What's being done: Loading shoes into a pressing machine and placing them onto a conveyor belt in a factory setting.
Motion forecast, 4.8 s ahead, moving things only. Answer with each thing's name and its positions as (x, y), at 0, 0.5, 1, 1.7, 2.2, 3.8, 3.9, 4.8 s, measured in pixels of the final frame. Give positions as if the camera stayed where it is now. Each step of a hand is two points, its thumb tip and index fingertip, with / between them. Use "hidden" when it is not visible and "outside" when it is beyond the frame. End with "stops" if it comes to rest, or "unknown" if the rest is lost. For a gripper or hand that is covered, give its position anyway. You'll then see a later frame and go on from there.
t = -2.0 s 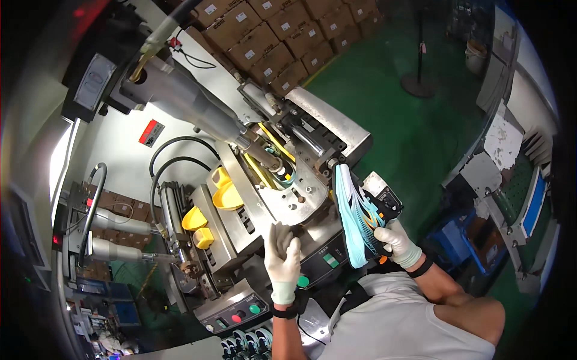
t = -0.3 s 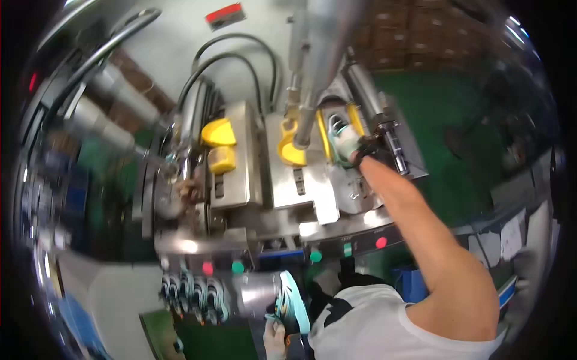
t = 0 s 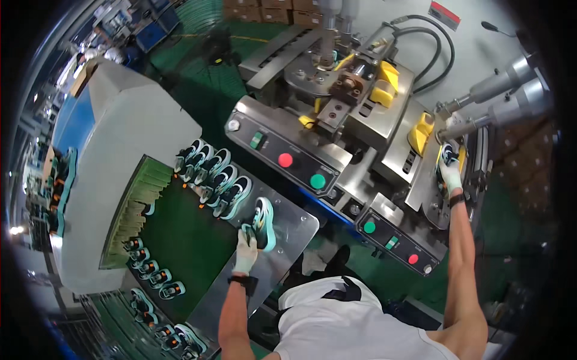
black and turquoise sneaker: (448, 162) (469, 161) stops
black and turquoise sneaker: (262, 223) (245, 210) stops
black and turquoise sneaker: (150, 208) (150, 208) (152, 204) (234, 262) (336, 213) (402, 185) (403, 186) (334, 87)
black and turquoise sneaker: hidden hidden hidden hidden (332, 61) (315, 84) (318, 88) (264, 209)
left hand: (257, 235)/(249, 226) (216, 217)/(215, 207) (156, 205)/(151, 203) (228, 268)/(227, 256) (275, 193)/(275, 172) (316, 91)/(307, 82) (319, 94)/(309, 87) (244, 219)/(242, 210)
right hand: (447, 163)/(451, 161) (366, 234)/(381, 207) (369, 284)/(386, 267) (265, 256)/(273, 250) (351, 231)/(331, 209) (393, 222)/(397, 193) (392, 222)/(399, 194) (327, 85)/(331, 89)

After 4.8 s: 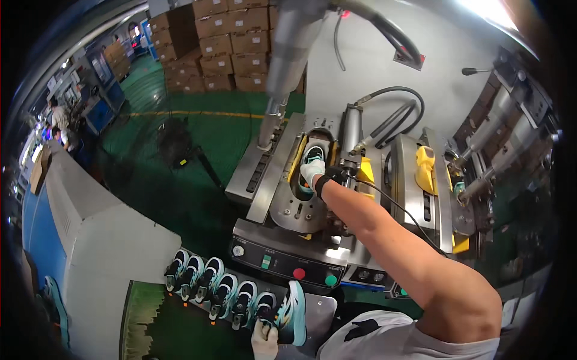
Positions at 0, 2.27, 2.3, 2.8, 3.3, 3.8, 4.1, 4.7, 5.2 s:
black and turquoise sneaker: (460, 191) (460, 191) (460, 191) (460, 191) (460, 191) (460, 191) (460, 191) (424, 198) (445, 218)
black and turquoise sneaker: hidden outside (382, 357) (483, 296) (483, 282) (476, 283) (485, 280) (495, 276) (479, 254)
left hand: (275, 328)/(266, 318) (373, 359)/(379, 355) (390, 356)/(399, 351) (434, 283)/(439, 266) (419, 286)/(420, 271) (427, 280)/(429, 262) (456, 236)/(453, 218) (426, 200)/(419, 186) (433, 226)/(430, 220)
right hand: (303, 162)/(306, 164) outside/(364, 346) outside/(379, 341) (472, 308)/(460, 296) (476, 298)/(462, 285) (465, 299)/(454, 286) (474, 295)/(465, 281) (468, 298)/(468, 286) (471, 269)/(467, 263)

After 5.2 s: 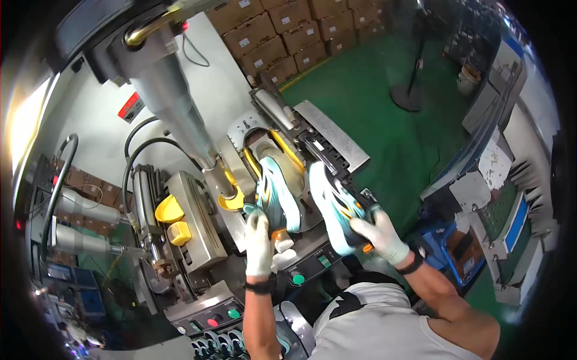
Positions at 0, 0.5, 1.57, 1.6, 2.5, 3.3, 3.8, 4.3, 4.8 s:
black and turquoise sneaker: (275, 198) (294, 319) (286, 334) stops
black and turquoise sneaker: hidden hidden hidden hidden (157, 247) (157, 247) (157, 247) (157, 247) (174, 246)
black and turquoise sneaker: (339, 209) (279, 155) hidden hidden (245, 167) stops
black and turquoise sneaker: hidden outside outside outside (255, 344) (261, 292) (256, 298) (245, 291) (257, 287)
left hand: (266, 220)/(264, 213) (297, 336)/(293, 330) outside outside outside (191, 313)/(180, 306) (237, 340)/(227, 336) (182, 302)/(165, 296) (178, 251)/(173, 253)
right hand: (354, 222)/(351, 211) (275, 160)/(280, 159) (331, 272)/(312, 259) (336, 272)/(318, 258) outside (261, 309)/(246, 286) (261, 313)/(248, 294) (252, 306)/(241, 288) (258, 306)/(253, 275)

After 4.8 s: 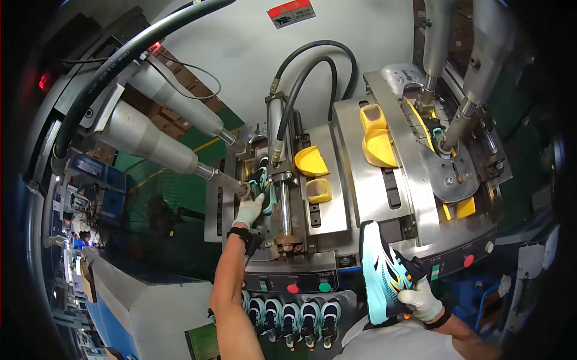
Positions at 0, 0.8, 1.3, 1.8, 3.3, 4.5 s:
black and turquoise sneaker: (261, 187) (263, 334) (308, 356) (311, 347) (314, 354) (314, 354)
black and turquoise sneaker: (388, 273) (273, 183) (270, 180) (258, 195) hidden hidden
black and turquoise sneaker: outside outside outside outside (410, 314) (459, 270)
left hand: (264, 194)/(251, 193) (265, 354)/(257, 347) (326, 354)/(312, 358) (331, 359)/(319, 358) (388, 351)/(391, 345) (405, 286)/(401, 269)
right hand: (398, 297)/(391, 259) (263, 189)/(267, 185) (254, 168)/(258, 167) (337, 274)/(323, 256) (426, 346)/(418, 328) (477, 287)/(469, 263)

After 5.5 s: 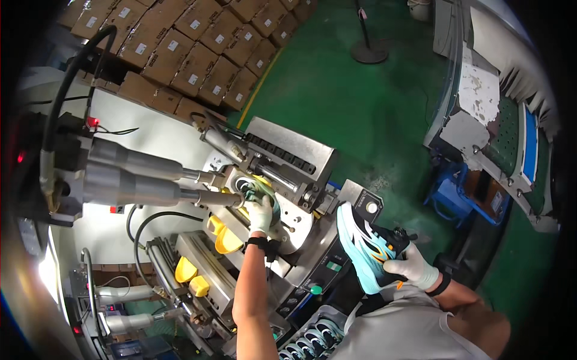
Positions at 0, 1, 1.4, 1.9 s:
black and turquoise sneaker: (259, 198) (335, 327) (347, 331) (342, 339)
black and turquoise sneaker: (370, 247) (255, 193) (245, 229) (258, 269)
left hand: (264, 196)/(248, 194) (339, 346)/(340, 343) (361, 334)/(345, 337) (343, 342)/(327, 345)
right hand: (383, 266)/(372, 239) (258, 195)/(259, 190) (255, 218)/(251, 201) (351, 322)/(336, 308)

